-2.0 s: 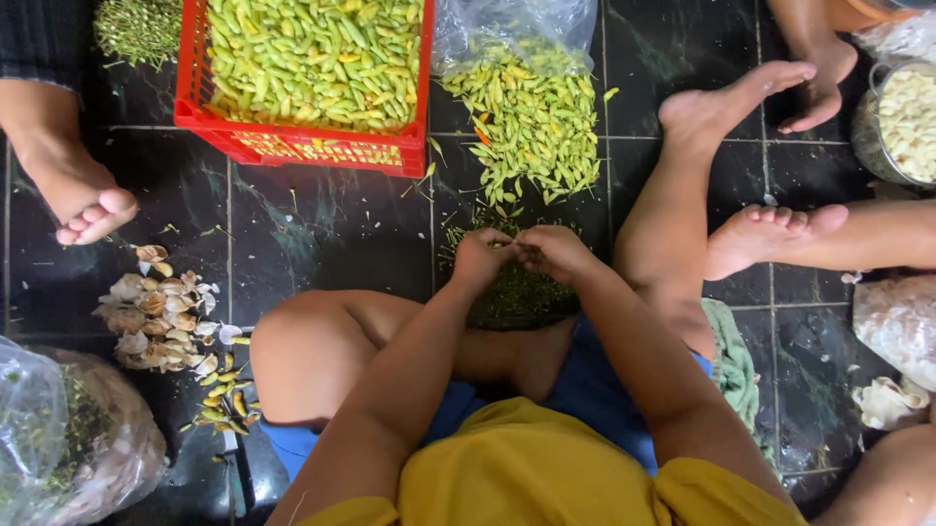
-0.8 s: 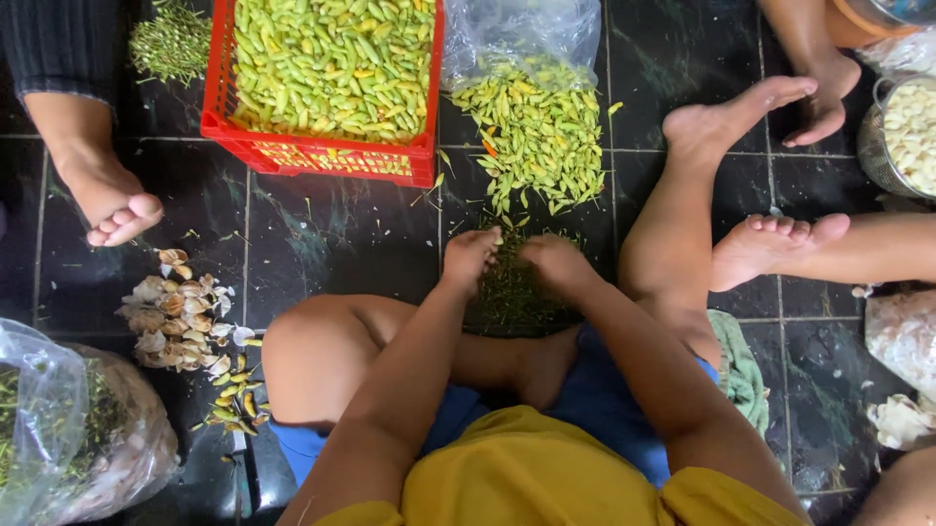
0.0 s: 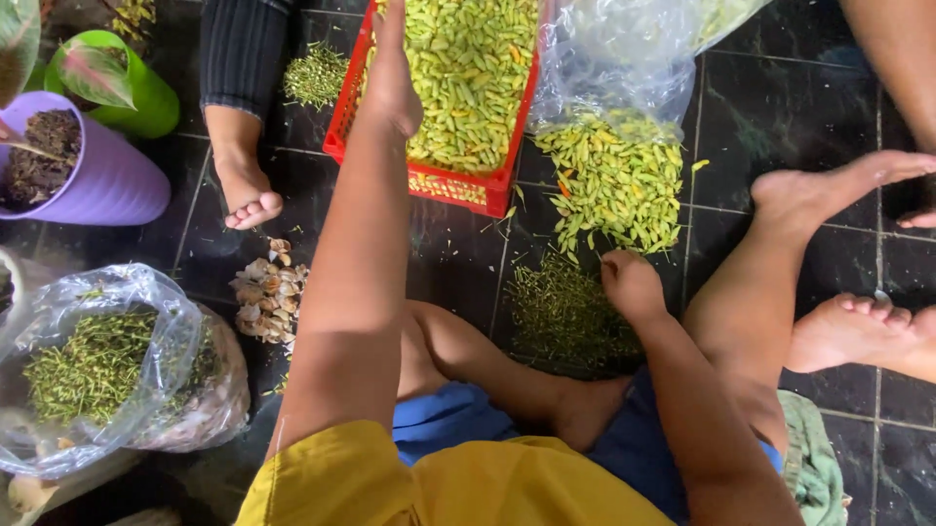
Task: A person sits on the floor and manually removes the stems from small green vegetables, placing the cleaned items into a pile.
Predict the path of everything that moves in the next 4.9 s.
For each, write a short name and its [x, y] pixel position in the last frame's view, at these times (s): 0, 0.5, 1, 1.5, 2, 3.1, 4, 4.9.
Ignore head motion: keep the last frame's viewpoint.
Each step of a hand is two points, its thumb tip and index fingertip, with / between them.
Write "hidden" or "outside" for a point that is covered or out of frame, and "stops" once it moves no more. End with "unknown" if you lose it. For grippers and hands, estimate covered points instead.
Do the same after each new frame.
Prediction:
left hand: [400, 3]/[380, 11] [580, 290]/[577, 288] [570, 284]/[576, 285] [590, 283]/[584, 279] [583, 278]/[579, 277] [584, 273]/[579, 274] [553, 269]/[559, 282] [564, 255]/[569, 265]
right hand: [607, 270]/[606, 261] [586, 277]/[586, 281] [589, 255]/[596, 256] [595, 279]/[592, 283] [607, 235]/[617, 242] [605, 251]/[607, 257] [543, 223]/[547, 229] [570, 227]/[575, 227]

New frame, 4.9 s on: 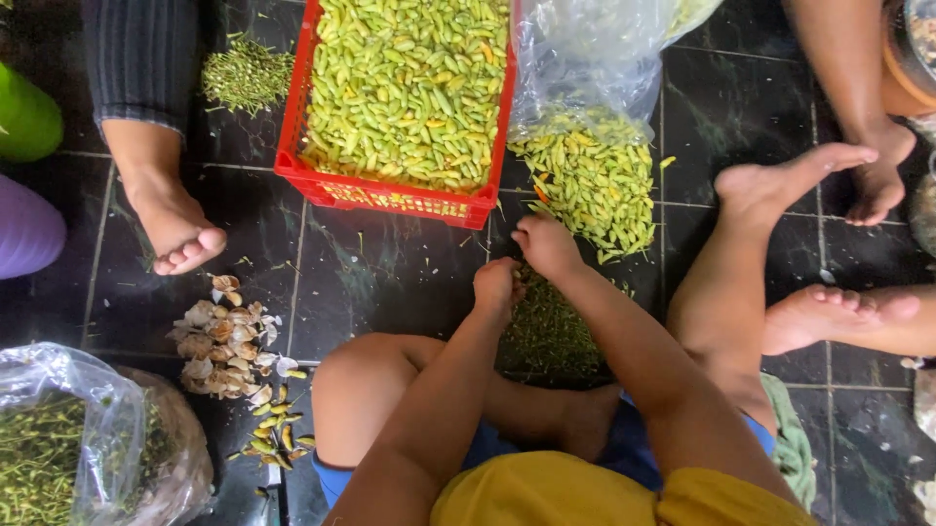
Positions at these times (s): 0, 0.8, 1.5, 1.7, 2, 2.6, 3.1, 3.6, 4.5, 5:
handful of green chilies: hidden hidden hidden hidden [513, 272] hidden hidden [543, 278] [536, 297] hidden
left hand: [512, 261]/[517, 270] [525, 255]/[526, 265] [542, 262]/[534, 263] [535, 261]/[531, 259] [514, 247]/[514, 254] [538, 263]/[530, 261] [532, 263]/[528, 261] [562, 289]/[551, 275] [557, 280]/[551, 284] [548, 284]/[544, 289]
right hand: [516, 232]/[520, 229] [563, 269]/[562, 271] [549, 273]/[548, 276] [557, 289]/[563, 289] [549, 245]/[556, 243] [570, 280]/[576, 302] [557, 251]/[560, 243] [562, 274]/[558, 274] [565, 299]/[560, 303] [565, 291]/[574, 305]

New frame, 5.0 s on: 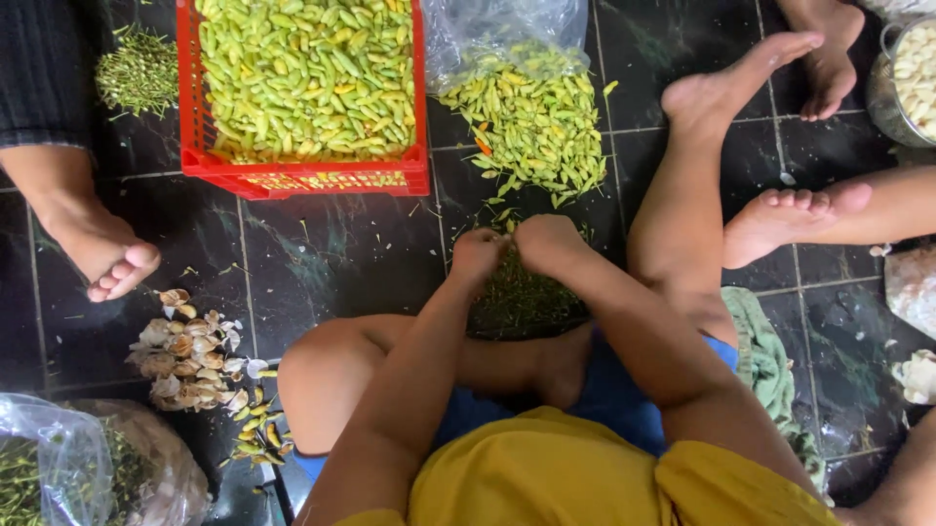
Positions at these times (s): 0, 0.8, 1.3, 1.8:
left hand: [508, 239]/[505, 245] [496, 219]/[491, 223] [486, 209]/[486, 218] [490, 223]/[492, 227]
right hand: [523, 243]/[534, 256] [506, 227]/[509, 226] [522, 225]/[518, 223] [506, 238]/[504, 236]

